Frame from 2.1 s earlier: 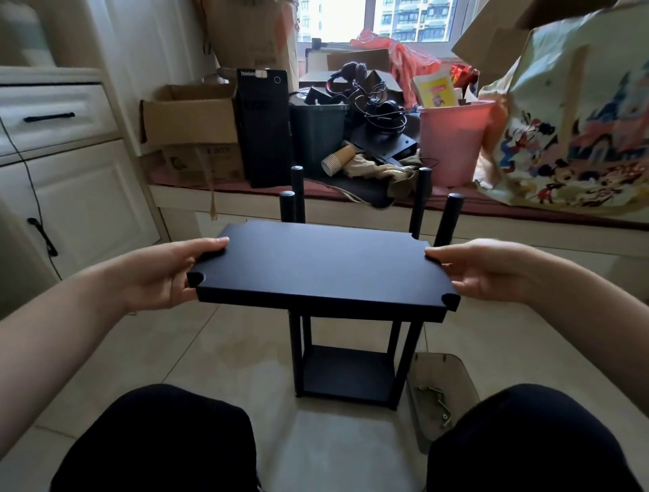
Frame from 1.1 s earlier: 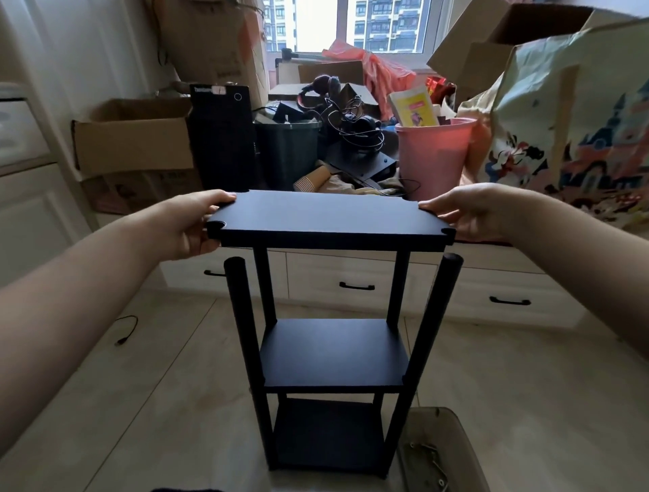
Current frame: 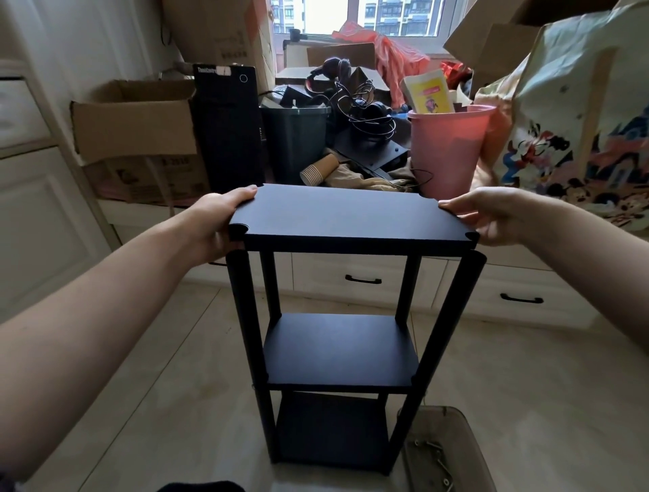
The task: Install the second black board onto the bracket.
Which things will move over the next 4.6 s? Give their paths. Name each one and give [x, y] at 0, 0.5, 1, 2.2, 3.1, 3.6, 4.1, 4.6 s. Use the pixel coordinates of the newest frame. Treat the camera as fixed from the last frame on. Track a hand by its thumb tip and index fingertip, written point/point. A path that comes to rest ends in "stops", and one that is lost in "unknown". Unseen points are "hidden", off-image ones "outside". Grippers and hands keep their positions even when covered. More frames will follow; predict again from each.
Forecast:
black shelf board: [351, 216] [352, 219] [349, 229] [349, 229] [349, 251] [348, 255] [349, 255] [337, 246]
black four-post rack frame: [340, 351] [340, 351] [340, 351] [340, 351] [340, 351] [340, 351] [341, 352] [324, 345]
left hand: [259, 190]/[259, 205] [264, 196]/[265, 206] [260, 209]/[270, 210] [262, 206]/[271, 207] [264, 231]/[271, 242] [265, 233]/[269, 248] [260, 236]/[275, 246] [236, 267]/[241, 261]
right hand: [439, 211]/[435, 213] [439, 209]/[433, 207] [430, 209]/[431, 221] [428, 212]/[434, 222] [425, 226]/[426, 235] [423, 225]/[412, 240] [426, 225]/[419, 241] [423, 238]/[414, 250]

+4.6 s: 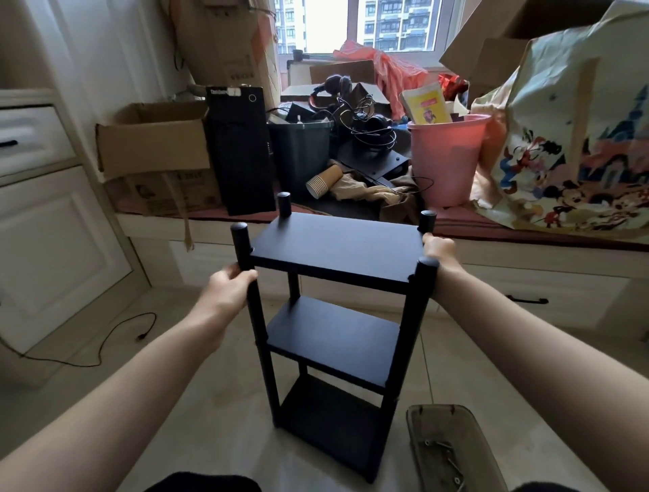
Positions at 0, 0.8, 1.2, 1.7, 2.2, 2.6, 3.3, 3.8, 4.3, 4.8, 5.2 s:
black shelf board: [343, 249] [325, 248] [322, 254] [319, 250] [320, 258] [320, 258] [322, 257] [319, 252] [319, 259] [312, 257] [311, 256]
black four-post rack frame: [333, 343] [319, 349] [334, 353] [327, 355] [326, 358] [328, 357] [331, 356] [325, 354] [318, 358] [312, 359] [320, 361]
left hand: [251, 269]/[255, 264] [388, 315]/[356, 300] [364, 311]/[349, 295] [359, 309]/[342, 287] [351, 308]/[346, 293] [327, 285]/[340, 290] [331, 284]/[340, 286] [307, 282]/[325, 288] [281, 284]/[291, 278] [227, 262]/[234, 256] [300, 310]/[310, 310]
right hand: [423, 239]/[415, 249] [387, 259]/[382, 264] [362, 274]/[358, 279] [362, 275]/[350, 276] [357, 279]/[345, 289] [355, 282]/[345, 289] [399, 250]/[391, 251] [405, 246]/[380, 266] [372, 267]/[360, 279] [366, 278]/[344, 277] [363, 273]/[345, 279]

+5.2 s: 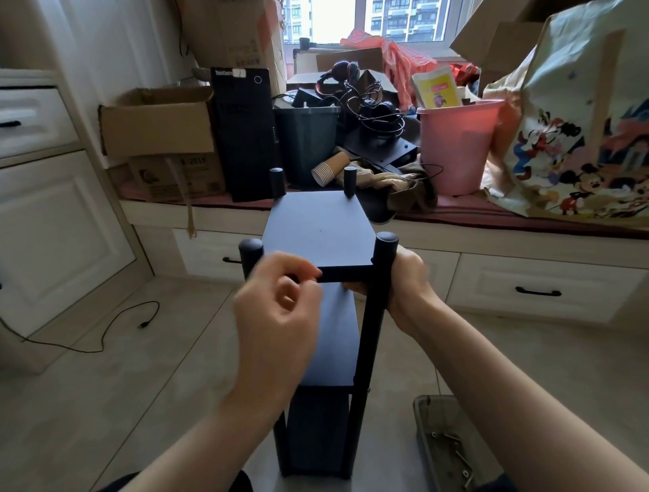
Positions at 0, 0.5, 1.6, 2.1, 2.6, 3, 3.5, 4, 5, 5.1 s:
black shelf board: [318, 230] [315, 231] [323, 229] [331, 232] [343, 234] [341, 235] [337, 237] [343, 236] [330, 230] [327, 229]
black four-post rack frame: [327, 339] [329, 359] [331, 346] [340, 340] [346, 340] [345, 341] [341, 337] [348, 333] [332, 353] [328, 349]
translucent gray plastic bin: [452, 446] [452, 446] [452, 446] [452, 446] [452, 450] [411, 462] [413, 467] stops
left hand: [307, 278]/[318, 277] [340, 255]/[344, 251] [338, 257]/[346, 256] [339, 257]/[346, 258] [353, 259]/[358, 262] [352, 261]/[354, 261] [345, 258]/[348, 263] [356, 263]/[357, 269] [347, 256]/[354, 262] [341, 254]/[348, 260]
right hand: [373, 249]/[354, 255] [368, 250]/[351, 256] [407, 298]/[394, 309] [444, 418]/[442, 424] [406, 464]/[417, 468] [405, 483]/[403, 486] [379, 482]/[382, 450] [381, 468]/[379, 457] [403, 329]/[412, 323] [404, 316]/[413, 310]

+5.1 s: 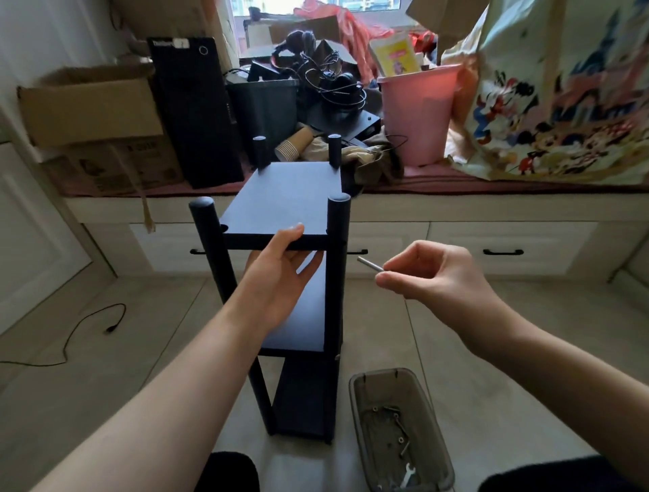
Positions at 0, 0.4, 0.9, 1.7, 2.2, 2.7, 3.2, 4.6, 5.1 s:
silver screw: [371, 265] [355, 248] [354, 247] [345, 245] [343, 244] [343, 244] [344, 244] [338, 243] [336, 242]
right hand: [375, 281]/[383, 275] [357, 261]/[369, 258] [356, 257]/[365, 255] [338, 248]/[349, 246] [335, 246]/[349, 246] [337, 248]/[349, 247] [338, 250]/[350, 245] [333, 244]/[345, 245] [330, 242]/[349, 244]

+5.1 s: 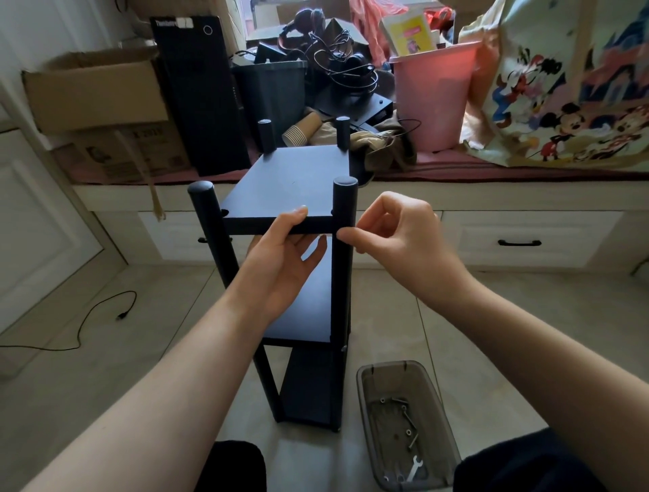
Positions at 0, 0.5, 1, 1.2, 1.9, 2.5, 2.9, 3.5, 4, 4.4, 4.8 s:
left hand: [305, 209]/[313, 215] [306, 209]/[312, 215] [307, 208]/[313, 208] [306, 210]/[316, 212] [306, 211]/[320, 213] [307, 212]/[319, 213] [306, 211]/[320, 204] [305, 214]/[312, 207] [304, 211]/[324, 205] [302, 208]/[321, 196] [305, 215]/[320, 212]
right hand: [337, 230]/[358, 233] [354, 229]/[356, 234] [355, 223]/[351, 237] [354, 225]/[352, 229] [350, 229]/[351, 223] [351, 235]/[342, 186] [351, 234]/[342, 190] [344, 232]/[329, 200] [342, 230]/[321, 200] [343, 231]/[325, 199] [342, 231]/[320, 203]

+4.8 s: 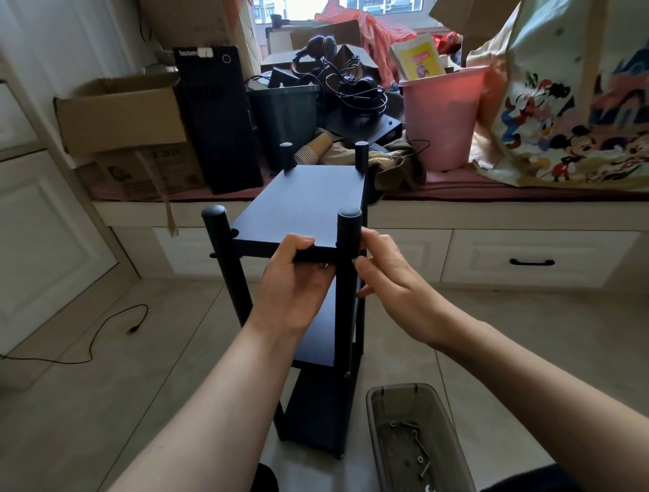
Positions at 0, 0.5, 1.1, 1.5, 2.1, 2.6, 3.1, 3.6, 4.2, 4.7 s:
black four-post rack frame: [319, 338] [318, 337] [312, 338] [310, 337] [310, 337] [310, 338] [311, 338] [310, 337] [314, 326] [313, 338]
left hand: [319, 240]/[334, 237] [317, 234]/[334, 228] [318, 237]/[322, 237] [314, 237]/[323, 238] [314, 239]/[325, 235] [314, 239]/[325, 238] [315, 241]/[326, 241] [315, 241]/[328, 239] [304, 246]/[284, 262] [358, 259]/[340, 224]
right hand: [356, 257]/[334, 229] [355, 255]/[336, 224] [353, 259]/[365, 245] [354, 260]/[357, 278] [351, 262]/[360, 272] [350, 267]/[361, 268] [345, 265]/[364, 282] [344, 259]/[360, 236] [345, 261]/[337, 225] [344, 258]/[334, 226]

